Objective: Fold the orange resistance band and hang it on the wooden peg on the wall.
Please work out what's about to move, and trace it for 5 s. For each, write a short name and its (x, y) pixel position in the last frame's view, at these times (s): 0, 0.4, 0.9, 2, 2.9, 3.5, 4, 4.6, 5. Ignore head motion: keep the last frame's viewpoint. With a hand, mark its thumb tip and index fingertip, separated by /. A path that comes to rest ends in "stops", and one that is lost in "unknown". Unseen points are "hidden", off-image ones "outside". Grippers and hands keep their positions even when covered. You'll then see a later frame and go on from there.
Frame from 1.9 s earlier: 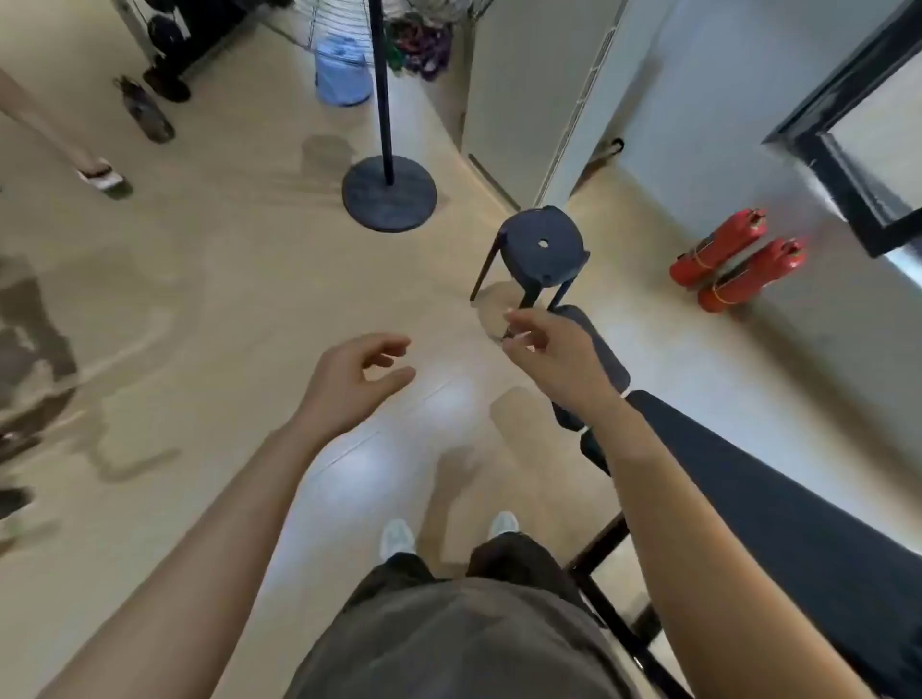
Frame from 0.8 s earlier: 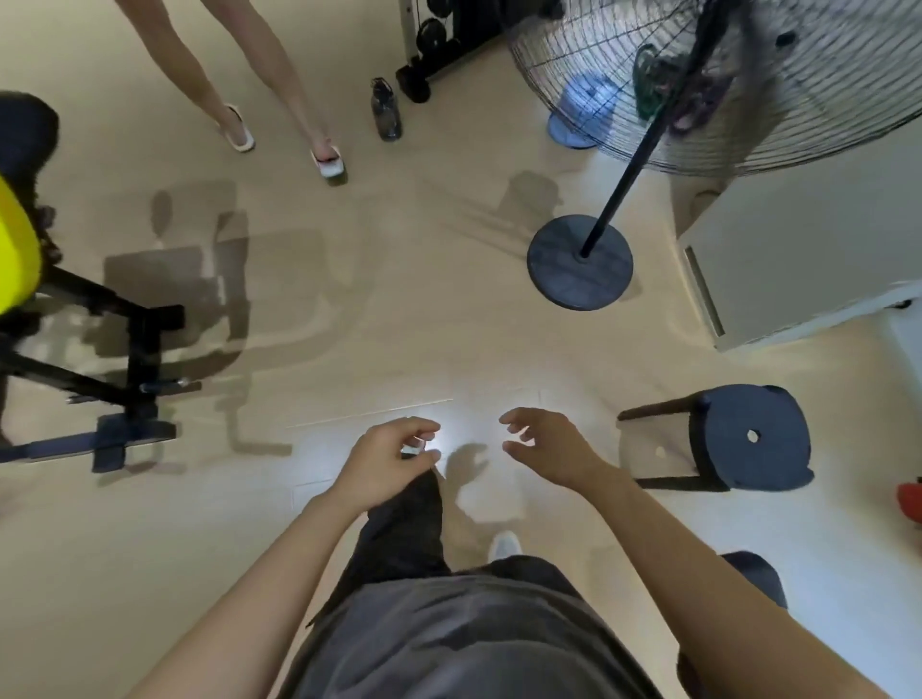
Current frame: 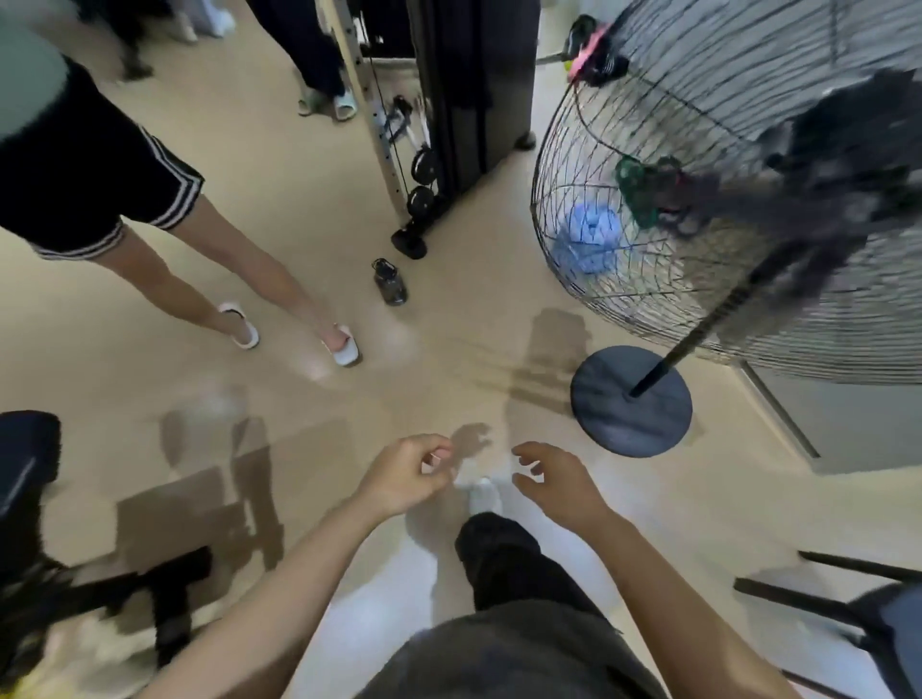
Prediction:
orange resistance band: (663, 187) (663, 187) (663, 187) (663, 187) (663, 187) (663, 187) (671, 188) (688, 143) (717, 107)
left hand: (449, 476)/(452, 455) (414, 308)/(418, 301) (422, 166)/(434, 165) (560, 41)/(566, 49) (717, 25)/(719, 30) (691, 123)/(691, 126) (675, 181)/(678, 180) (685, 143)/(692, 139) (728, 96)/(738, 88)
right hand: (517, 480)/(514, 455) (467, 309)/(469, 298) (463, 188)/(474, 187) (603, 48)/(613, 56) (739, 41)/(741, 48) (717, 130)/(719, 132) (675, 191)/(675, 193) (713, 130)/(714, 130) (762, 63)/(762, 65)

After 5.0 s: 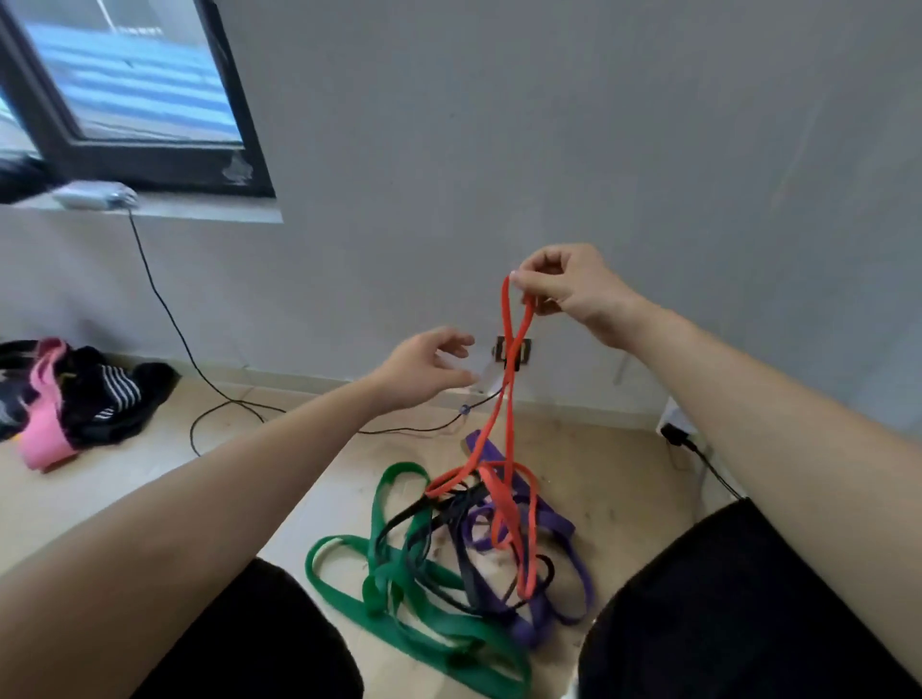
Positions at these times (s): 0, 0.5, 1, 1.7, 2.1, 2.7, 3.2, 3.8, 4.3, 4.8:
orange resistance band: (507, 432) (501, 331) (471, 353) (447, 392) (441, 387) (461, 356) (460, 347) (467, 349) (481, 324) (463, 309)
left hand: (475, 375)/(472, 344) (507, 305)/(512, 306) (492, 316)/(492, 317) (462, 304)/(473, 318) (459, 305)/(465, 321) (467, 287)/(477, 294) (458, 290)/(472, 292) (464, 274)/(473, 278) (473, 302)/(477, 306) (456, 289)/(465, 295)
right hand: (510, 281)/(520, 285) (548, 164)/(551, 171) (546, 234)/(541, 229) (517, 286)/(520, 264) (474, 312)/(472, 311) (508, 244)/(506, 253) (553, 230)/(551, 241) (484, 275)/(482, 272) (515, 227)/(513, 228) (562, 220)/(559, 224)

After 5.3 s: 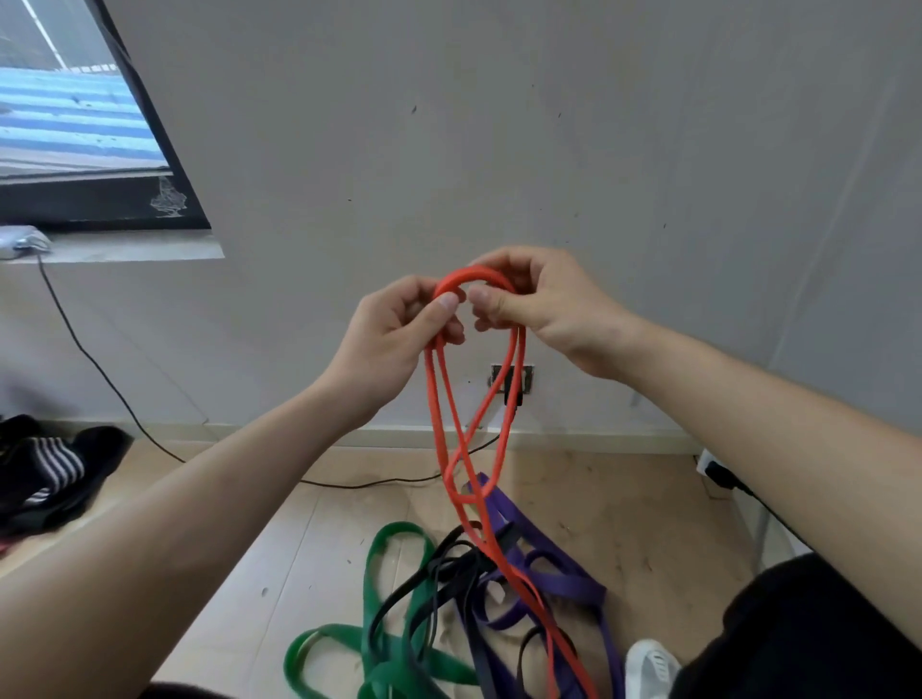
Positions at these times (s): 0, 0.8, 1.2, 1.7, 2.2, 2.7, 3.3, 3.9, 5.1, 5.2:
orange resistance band: (468, 425) (492, 385) (474, 419) (476, 422) (482, 347) (471, 423) (492, 344) (476, 413) (486, 407) (493, 401)
left hand: (447, 300)/(458, 304) (457, 320)/(475, 317) (441, 285)/(459, 274) (456, 327)/(470, 326) (431, 305)/(452, 310) (457, 290)/(474, 281) (458, 324)/(475, 314) (460, 318)/(476, 313) (457, 326)/(472, 314) (458, 327)/(470, 311)
right hand: (468, 297)/(462, 283) (552, 212)/(549, 218) (473, 319)/(467, 284) (495, 249)/(491, 249) (569, 228)/(571, 223) (470, 298)/(463, 285) (547, 207)/(545, 203) (479, 318)/(471, 306) (475, 319)/(476, 311) (479, 302)/(478, 303)

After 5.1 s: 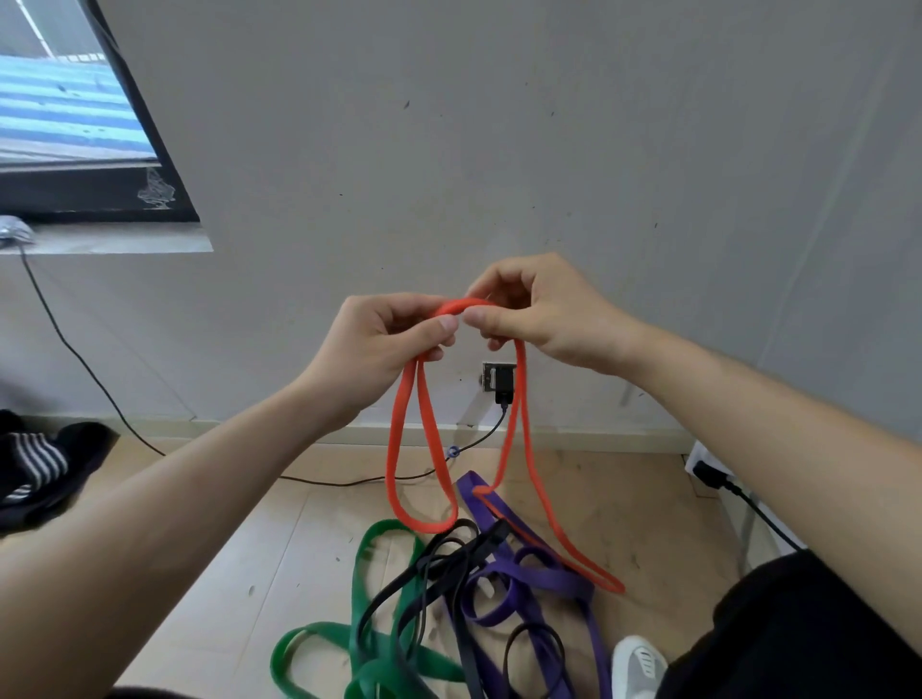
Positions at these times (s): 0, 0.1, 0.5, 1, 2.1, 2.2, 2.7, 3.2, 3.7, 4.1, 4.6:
orange resistance band: (475, 404) (482, 397) (490, 350) (499, 367) (532, 369) (532, 367) (525, 348) (528, 334) (538, 356) (515, 409) (482, 402)
left hand: (448, 322)/(462, 310) (448, 323)/(461, 307) (442, 335)/(458, 320) (434, 323)/(450, 330) (446, 405)/(436, 397) (447, 395)/(446, 393) (419, 326)/(430, 331) (380, 302)/(395, 301) (407, 381)/(412, 371) (481, 352)/(470, 301) (446, 302)/(447, 315)
right hand: (466, 315)/(466, 307) (469, 298)/(468, 299) (549, 208)/(544, 218) (520, 292)/(515, 273) (524, 251)/(524, 250) (529, 247)/(529, 246) (542, 259)/(544, 256) (556, 258)/(558, 257) (547, 257)/(547, 259) (494, 303)/(490, 301) (478, 386)/(475, 372)

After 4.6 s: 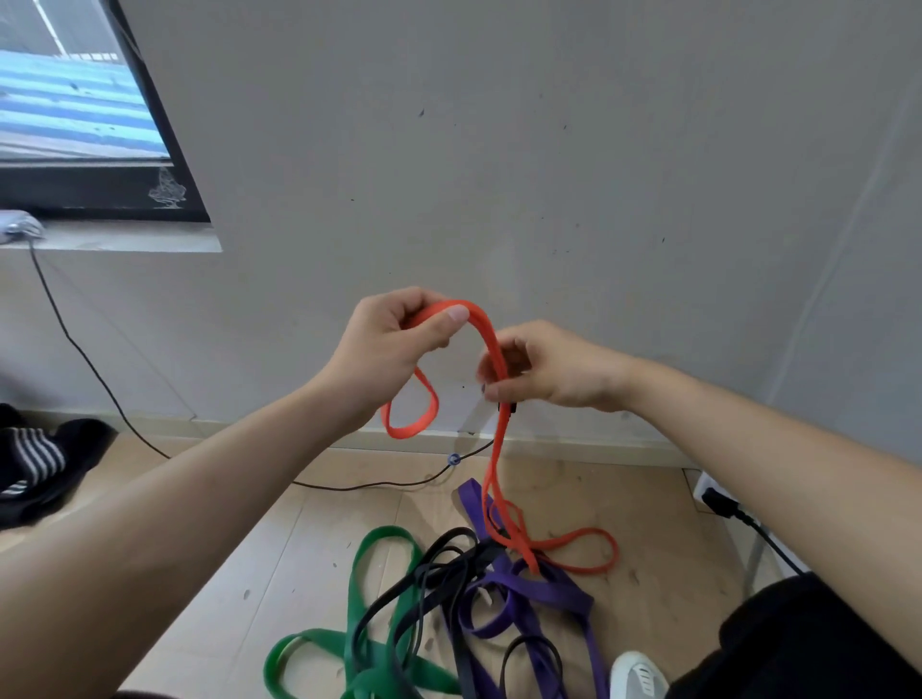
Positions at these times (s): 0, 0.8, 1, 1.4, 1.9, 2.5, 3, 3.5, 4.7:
orange resistance band: (490, 411) (492, 378) (481, 411) (478, 407) (474, 395) (478, 405) (452, 419) (463, 431) (443, 413)
left hand: (458, 309)/(457, 323) (421, 363)/(415, 362) (470, 358)/(463, 354) (431, 285)/(434, 298) (471, 345)/(470, 341) (449, 306)/(448, 307) (452, 303)/(453, 305) (443, 292)/(446, 291) (300, 390)/(302, 387)
right hand: (485, 394)/(483, 381) (530, 325)/(513, 325) (488, 352)/(466, 340) (501, 409)/(496, 402) (491, 312)/(495, 291) (496, 371)/(495, 373) (474, 350)/(468, 335) (428, 440)/(424, 432) (486, 419)/(485, 412)

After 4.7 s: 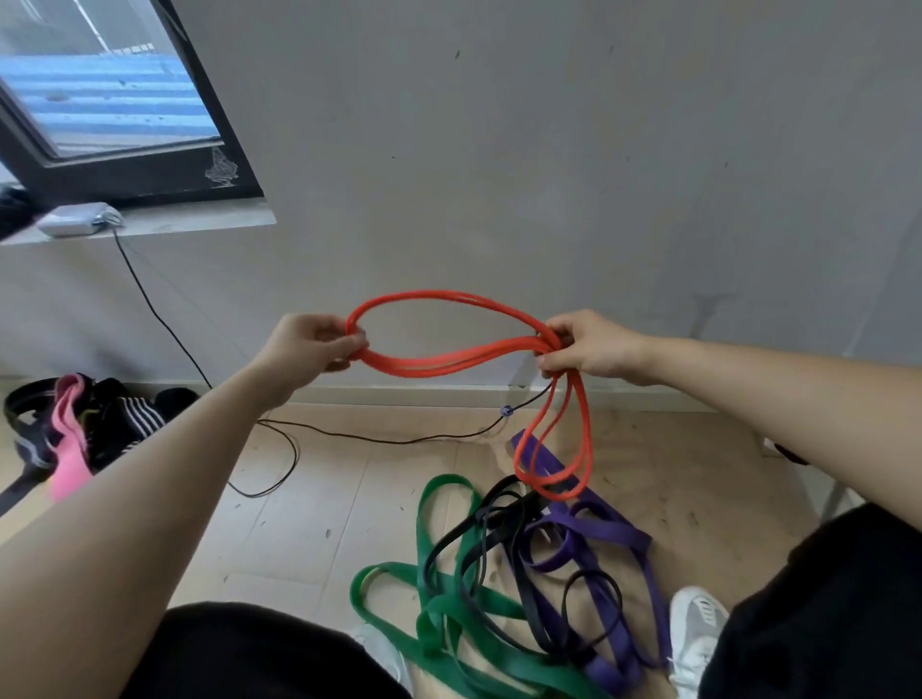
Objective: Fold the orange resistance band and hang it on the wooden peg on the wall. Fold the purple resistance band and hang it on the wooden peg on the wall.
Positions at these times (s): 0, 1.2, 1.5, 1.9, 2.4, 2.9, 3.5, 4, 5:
orange resistance band: (497, 360) (535, 347) (526, 244) outside outside outside outside outside hidden
purple resistance band: (583, 555) (583, 555) (583, 555) (583, 555) (583, 555) (583, 555) (583, 555) (583, 555) (569, 525)
left hand: (362, 345)/(363, 343) (533, 299)/(530, 294) (493, 148)/(498, 136) outside outside outside outside (473, 259)/(480, 250) (494, 577)/(496, 561)
right hand: (539, 364)/(538, 358) (547, 324)/(543, 307) (539, 169)/(534, 149) outside outside outside outside (549, 200)/(549, 202) (596, 520)/(594, 503)

